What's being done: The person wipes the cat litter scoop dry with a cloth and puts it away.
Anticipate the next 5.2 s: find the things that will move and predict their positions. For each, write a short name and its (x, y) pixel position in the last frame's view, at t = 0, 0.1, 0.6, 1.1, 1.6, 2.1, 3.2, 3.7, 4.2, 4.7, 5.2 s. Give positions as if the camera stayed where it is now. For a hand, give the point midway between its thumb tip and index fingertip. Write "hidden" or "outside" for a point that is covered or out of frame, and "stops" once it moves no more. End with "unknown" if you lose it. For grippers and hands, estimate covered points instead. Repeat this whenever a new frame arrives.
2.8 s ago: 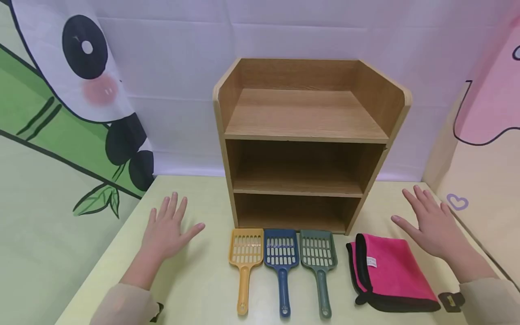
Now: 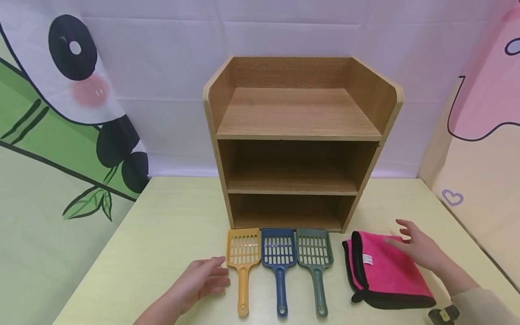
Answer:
yellow cat litter scoop: (244, 259) (244, 259) (243, 256) (241, 257) (237, 254) (229, 249) (272, 228) (296, 230) (298, 229) (304, 223) (302, 227)
pink cloth with black trim: (387, 269) (387, 269) (387, 268) (388, 260) (388, 251) (386, 248) (353, 236) (334, 230) (328, 229) (332, 227) (329, 224)
left hand: (217, 260) (220, 265) (235, 269) (228, 276) (218, 271) (206, 259) (242, 239) (265, 236) (272, 233) (278, 225) (276, 228)
right hand: (382, 230) (384, 232) (383, 247) (387, 232) (385, 231) (384, 226) (353, 208) (326, 203) (314, 213) (322, 212) (318, 206)

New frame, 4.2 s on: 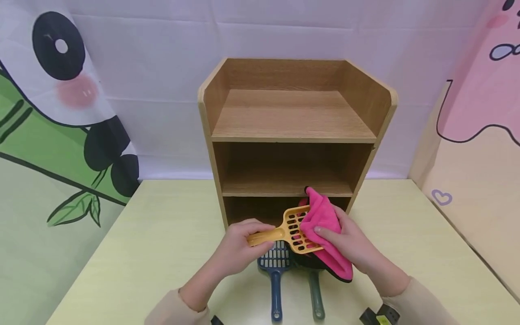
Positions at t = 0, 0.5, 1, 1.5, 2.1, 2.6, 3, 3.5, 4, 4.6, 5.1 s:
yellow cat litter scoop: (295, 231) (301, 225) (298, 229) (299, 237) (303, 244) (301, 237) (301, 227) (301, 225) (299, 220) (305, 216) (310, 215)
pink cloth with black trim: (325, 231) (329, 228) (327, 226) (320, 225) (298, 223) (307, 214) (320, 212) (329, 215) (333, 221) (337, 218) (337, 220)
left hand: (269, 235) (274, 227) (272, 230) (270, 234) (272, 238) (272, 231) (272, 228) (272, 226) (269, 224) (278, 227) (286, 230)
right hand: (310, 215) (318, 214) (314, 208) (302, 221) (290, 224) (301, 216) (310, 206) (321, 201) (325, 206) (336, 208) (338, 211)

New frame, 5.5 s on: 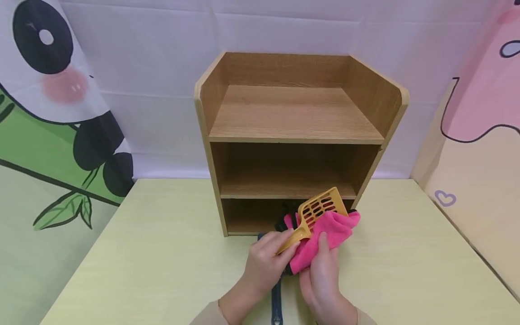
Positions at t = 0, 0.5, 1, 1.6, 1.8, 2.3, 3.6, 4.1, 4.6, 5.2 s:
yellow cat litter scoop: (313, 217) (313, 217) (310, 220) (292, 222) (292, 227) (295, 239) (293, 234) (301, 233) (294, 229) (292, 226)
pink cloth with black trim: (324, 234) (328, 231) (333, 226) (331, 227) (330, 227) (325, 231) (331, 222) (326, 226) (326, 224) (330, 218)
left hand: (291, 236) (291, 238) (284, 236) (261, 230) (260, 233) (262, 238) (258, 234) (264, 233) (260, 231) (259, 229)
right hand: (322, 223) (329, 215) (333, 209) (325, 204) (319, 206) (303, 219) (316, 207) (323, 208) (306, 210) (319, 202)

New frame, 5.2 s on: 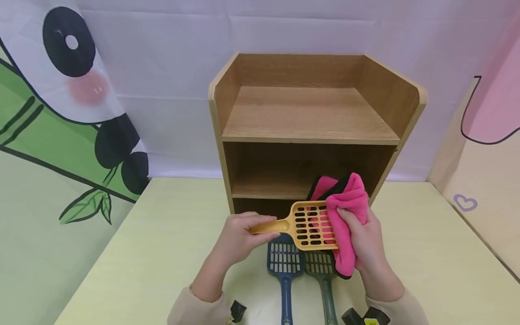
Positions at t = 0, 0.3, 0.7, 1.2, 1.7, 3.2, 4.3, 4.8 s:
yellow cat litter scoop: (304, 226) (305, 220) (312, 223) (306, 220) (309, 220) (322, 214) (311, 224) (316, 230)
pink cloth with black trim: (342, 219) (340, 225) (343, 224) (346, 222) (347, 216) (344, 229) (357, 222) hidden
left hand: (271, 228) (270, 225) (276, 228) (273, 226) (277, 228) (295, 234) (275, 232) (279, 233)

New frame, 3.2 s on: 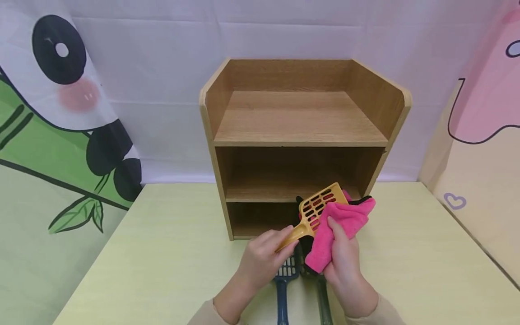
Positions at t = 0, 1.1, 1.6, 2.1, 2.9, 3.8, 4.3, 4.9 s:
yellow cat litter scoop: (314, 214) (304, 225) (309, 230) (304, 228) (300, 224) (297, 247) (303, 256) (279, 230)
pink cloth with black trim: (336, 228) (348, 221) hidden hidden (340, 218) (322, 237) (320, 239) (338, 232)
left hand: (288, 235) (269, 233) (272, 235) (270, 233) (269, 231) (271, 247) (275, 251) (244, 237)
right hand: (324, 209) (336, 201) unknown

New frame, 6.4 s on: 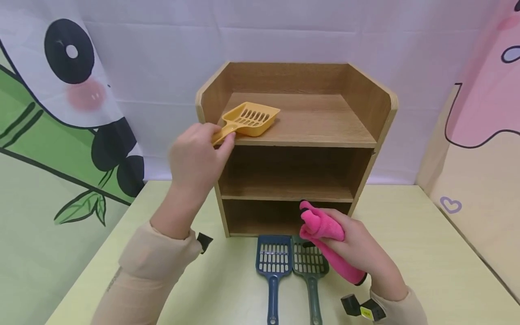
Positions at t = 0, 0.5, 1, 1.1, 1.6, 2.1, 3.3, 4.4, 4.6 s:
yellow cat litter scoop: (245, 121) (246, 120) (248, 111) (247, 110) (246, 105) stops
pink cloth with black trim: (326, 236) (327, 234) (329, 229) (329, 229) (329, 230) (333, 228) stops
left hand: (221, 134) (227, 143) (241, 138) (242, 135) (238, 126) (237, 142) (252, 236) (268, 278) (264, 278)
right hand: (307, 224) (308, 224) (311, 219) (311, 219) (311, 219) (314, 217) (317, 215) stops

